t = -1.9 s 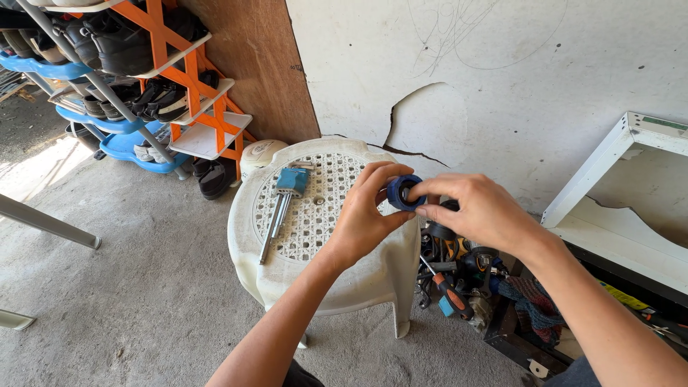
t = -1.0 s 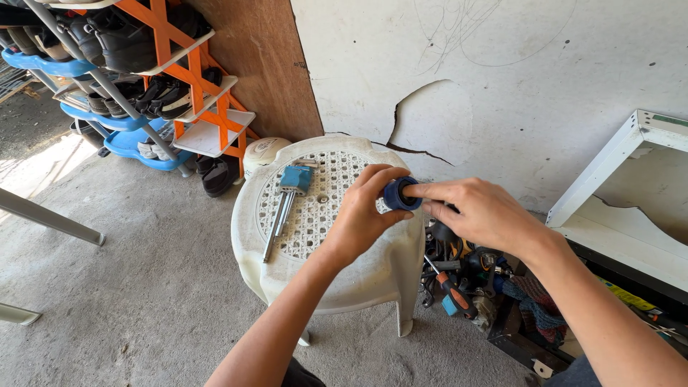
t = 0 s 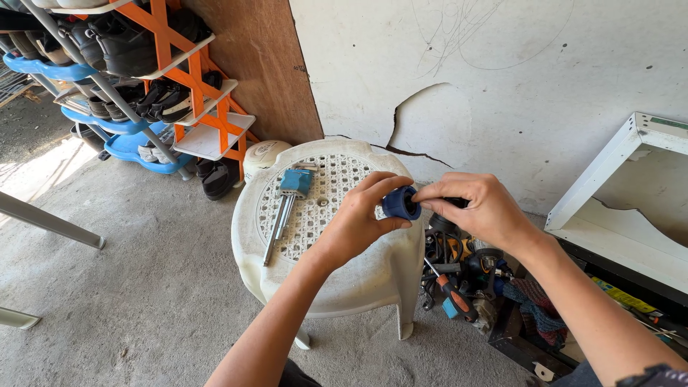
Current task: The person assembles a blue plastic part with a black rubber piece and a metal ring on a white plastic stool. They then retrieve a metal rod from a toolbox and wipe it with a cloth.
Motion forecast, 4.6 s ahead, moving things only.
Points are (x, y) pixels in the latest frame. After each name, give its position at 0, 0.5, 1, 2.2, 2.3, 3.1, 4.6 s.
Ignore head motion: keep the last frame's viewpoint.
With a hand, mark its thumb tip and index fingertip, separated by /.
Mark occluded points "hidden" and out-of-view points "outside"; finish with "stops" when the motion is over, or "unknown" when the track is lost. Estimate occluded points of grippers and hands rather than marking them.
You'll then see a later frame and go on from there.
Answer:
blue plastic compression nut: (401, 203) (412, 209) (412, 204) (373, 192) (368, 192) (343, 193) (343, 193)
black threaded elbow fitting: (457, 202) (439, 210) (452, 208) (412, 194) (428, 193) (494, 253) (481, 283)
black rubber ring: (412, 200) (424, 197) (437, 195) (382, 191) stops
black toolbox with white lid: (607, 301) (607, 301) (607, 301) (607, 301) (607, 301) (607, 301) (652, 323)
left hand: (411, 228)/(411, 180) (421, 230)/(425, 178) (418, 229)/(420, 182) (387, 204)/(374, 162) (394, 200)/(379, 154) (503, 273)/(502, 249) (491, 292)/(485, 280)
right hand: (425, 209)/(416, 202) (425, 208)/(429, 190) (436, 193)/(426, 184) (404, 162)/(407, 165) (425, 162)/(420, 171) (552, 297)/(537, 294) outside/(585, 360)

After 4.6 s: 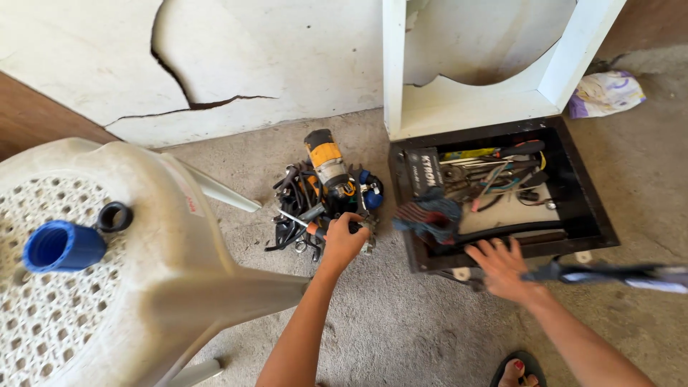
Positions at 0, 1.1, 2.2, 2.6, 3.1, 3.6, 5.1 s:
black threaded elbow fitting: (354, 226) (369, 233) (315, 245) (326, 235) (331, 232) (337, 239) (353, 250)
black toolbox with white lid: (497, 188) (484, 190) (475, 192) (456, 176) (462, 188) (471, 189) (471, 189)
red and blue cloth: (430, 216) (517, 164) (437, 205) stops
left hand: (364, 231)/(358, 220) (377, 240)/(371, 226) (321, 248)/(318, 241) (331, 243)/(328, 230) (337, 239)/(335, 226) (343, 248)/(335, 233) (359, 257)/(357, 240)
right hand: (488, 276)/(466, 243) (538, 148)/(534, 148) (435, 268)/(416, 252) (397, 232)/(385, 205) (407, 248)/(391, 229) (410, 279)/(404, 274) (407, 257)/(392, 252)

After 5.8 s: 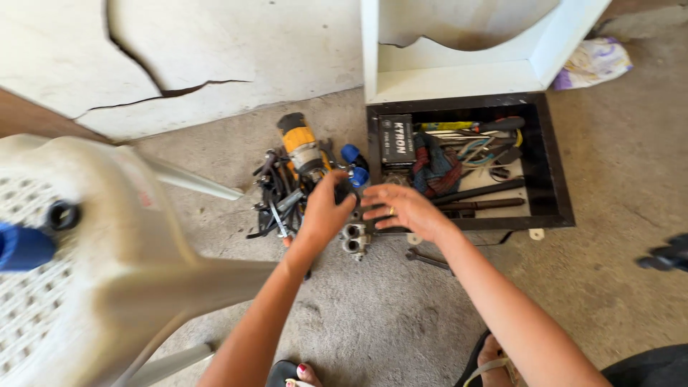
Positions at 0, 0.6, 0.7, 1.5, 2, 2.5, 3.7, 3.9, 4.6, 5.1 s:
blue plastic compression nut: (24, 247) (24, 247) (24, 247) (24, 247) (24, 247) (24, 247) (50, 238) (32, 264) outside outside
black threaded elbow fitting: (344, 191) outside outside (12, 232) (50, 243) outside hidden hidden hidden hidden
black rubber ring: (62, 215) (62, 215) (62, 215) (99, 195) (70, 189) outside (107, 193) (105, 194) (91, 193) hidden
left hand: (353, 195)/(343, 171) outside outside (78, 257)/(6, 201) (69, 249)/(27, 239) outside (87, 241)/(101, 231) (87, 258)/(92, 248) (91, 266)/(78, 238) (88, 251)/(33, 223)
right hand: (384, 191)/(371, 191) (347, 163)/(350, 165) (322, 161)/(328, 162) (130, 205)/(126, 187) (93, 195)/(118, 189) outside (129, 195)/(132, 183) (131, 196)/(130, 182) (120, 200)/(119, 188) (91, 212)/(73, 213)

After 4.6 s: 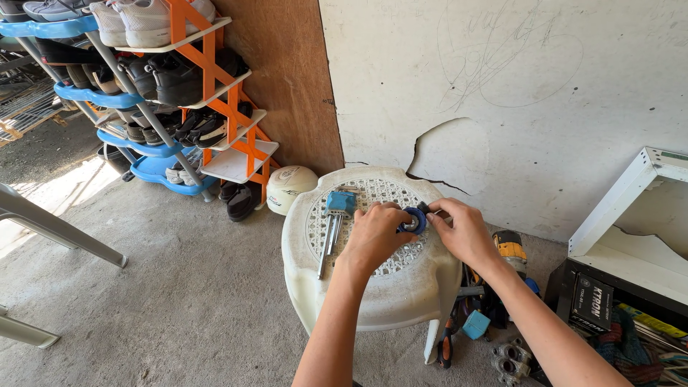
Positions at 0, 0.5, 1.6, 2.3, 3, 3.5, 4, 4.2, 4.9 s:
blue plastic compression nut: (414, 220) (406, 216) (433, 196) (408, 235) stops
black threaded elbow fitting: hidden hidden (390, 234) (372, 177) (404, 186) (407, 183) (397, 183) (427, 191) (637, 267)
black rubber ring: (424, 207) hidden (421, 217) (423, 215) (422, 183) (425, 182) hidden hidden hidden
left hand: (412, 243)/(411, 226) (408, 235)/(397, 208) (388, 253)/(396, 203) (353, 173)/(371, 165) (387, 178)/(386, 175) (391, 177)/(384, 173) (409, 170)/(406, 171) (448, 181)/(439, 185) (650, 232)/(642, 259)
right hand: (430, 218)/(429, 211) (422, 217)/(413, 213) (428, 216)/(427, 201) (426, 226)/(419, 212) (424, 195)/(424, 187) (420, 195)/(421, 187) (433, 196)/(442, 170) (473, 191)/(474, 176) outside/(676, 270)

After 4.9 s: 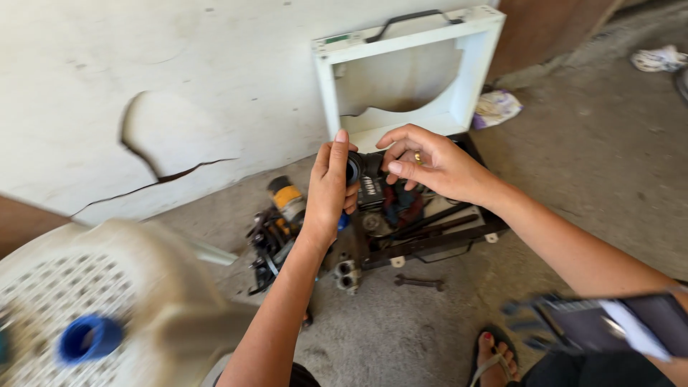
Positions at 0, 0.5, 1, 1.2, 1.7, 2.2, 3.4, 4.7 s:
black threaded elbow fitting: (353, 169) (451, 204) (497, 174) (536, 169) (565, 252) (643, 318) (520, 120) outside
black rubber ring: hidden hidden hidden hidden outside hidden (640, 136) outside
left hand: (339, 133)/(356, 156) (451, 176)/(451, 190) (497, 148)/(507, 160) (534, 147)/(543, 163) (579, 240)/(574, 248) (663, 307)/(650, 318) (515, 104)/(518, 110) outside
right hand: (392, 164)/(382, 149) (487, 177)/(455, 180) (538, 148)/(511, 145) (604, 149)/(566, 149) (558, 279)/(549, 278) outside (561, 155)/(555, 148) (62, 293)/(59, 286)

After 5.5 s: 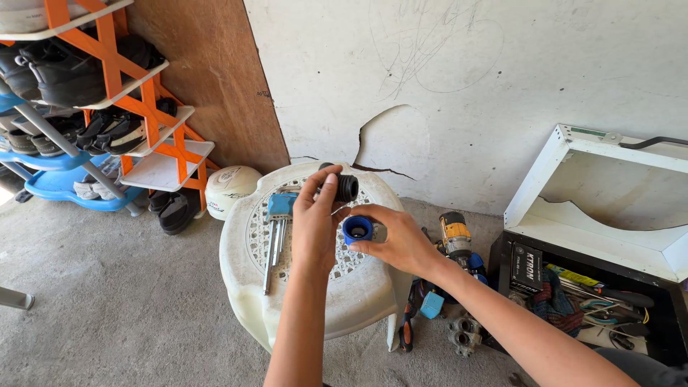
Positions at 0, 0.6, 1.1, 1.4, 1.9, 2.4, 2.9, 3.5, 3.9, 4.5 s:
blue plastic compression nut: (357, 230) (467, 202) (512, 203) (510, 210) (498, 194) (494, 200) (492, 199) (487, 195) (479, 200) (472, 201)
black threaded elbow fitting: (341, 186) (432, 177) (487, 173) (490, 177) (457, 175) (470, 173) (460, 179) (446, 180) (445, 181) (438, 182)
left hand: (331, 177)/(339, 169) (455, 191)/(418, 163) (509, 197)/(484, 164) (508, 195)/(488, 173) (478, 183)/(464, 181) (488, 193)/(466, 174) (475, 186)/(462, 179) (463, 185)/(450, 178) (462, 188)/(444, 177) (453, 181)/(436, 180)
right hand: (350, 250)/(350, 209) (443, 219)/(465, 181) (517, 198)/(510, 192) (524, 182)/(498, 200) (474, 208)/(500, 182) (510, 176)/(487, 212) (511, 186)/(471, 196) (515, 185)/(471, 178) (511, 191)/(479, 188) (466, 218)/(466, 187)

